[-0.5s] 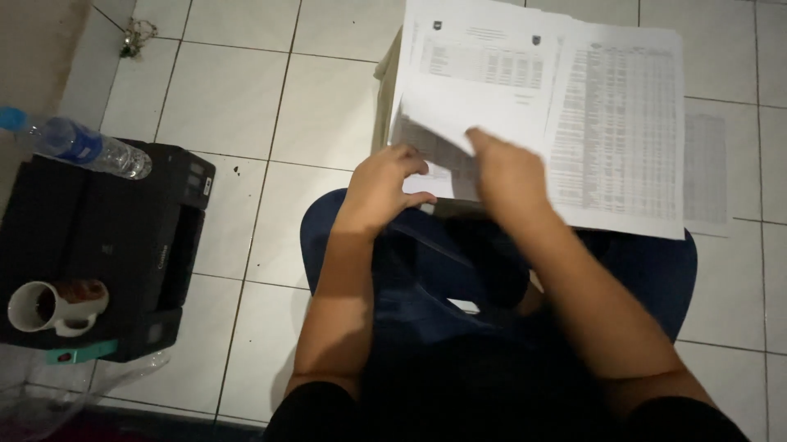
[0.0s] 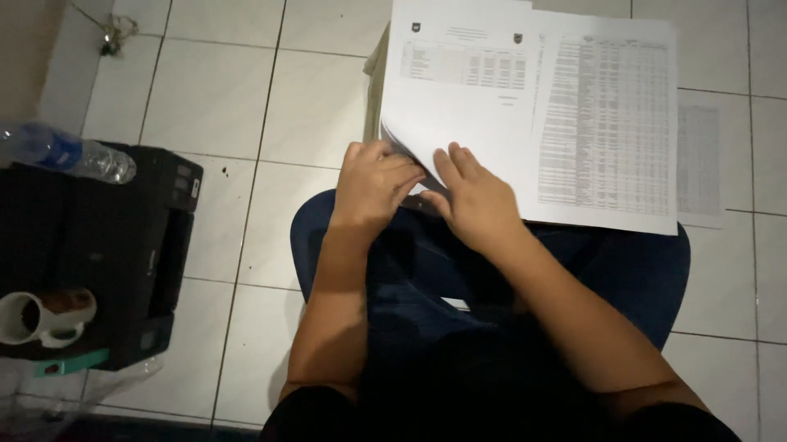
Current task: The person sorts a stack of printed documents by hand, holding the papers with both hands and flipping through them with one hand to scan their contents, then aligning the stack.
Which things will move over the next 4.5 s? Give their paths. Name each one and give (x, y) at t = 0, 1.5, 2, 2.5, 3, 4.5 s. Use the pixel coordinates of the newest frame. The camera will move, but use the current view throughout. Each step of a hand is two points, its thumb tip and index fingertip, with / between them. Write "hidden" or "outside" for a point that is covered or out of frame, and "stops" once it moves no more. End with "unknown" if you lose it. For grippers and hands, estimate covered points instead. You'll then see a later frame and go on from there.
bundle of printed documents with two-logo cover page: (460, 98) (604, 115) (604, 113) (603, 112) (604, 112) (591, 117)
left hand: (424, 177)/(423, 176) (547, 223)/(548, 200) (550, 214)/(556, 207) (549, 226)/(555, 206) (542, 225)/(551, 204) (542, 200)/(538, 201)
right hand: (429, 190)/(439, 155) (620, 211)/(593, 182) (616, 206)/(598, 182) (616, 203)/(599, 192) (618, 207)/(600, 190) (591, 216)/(581, 184)

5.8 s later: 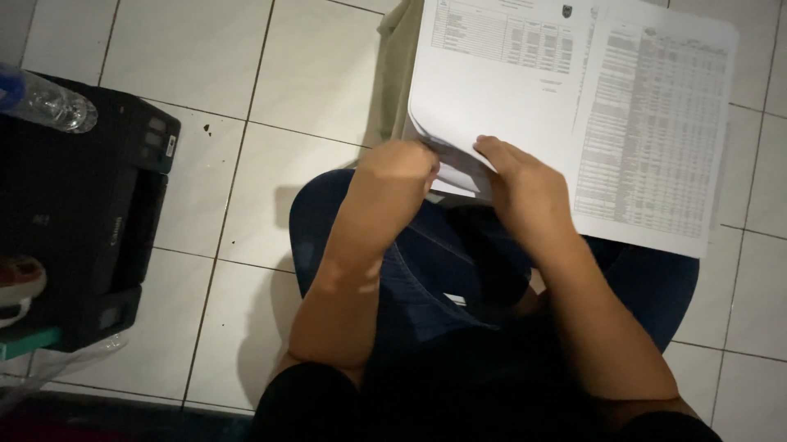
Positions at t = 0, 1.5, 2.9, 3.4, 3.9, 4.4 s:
bundle of printed documents with two-logo cover page: (497, 81) (669, 135) (671, 130) (652, 122) (510, 56) (494, 70)
left hand: (440, 173)/(426, 167) (588, 233)/(595, 216) (599, 216)/(592, 215) (513, 169)/(521, 173) (445, 188)/(435, 164) (434, 171)/(435, 172)
right hand: (492, 169)/(477, 148) (662, 228)/(650, 203) (651, 235)/(635, 202) (661, 232)/(646, 195) (543, 138)/(526, 118) (499, 166)/(479, 146)

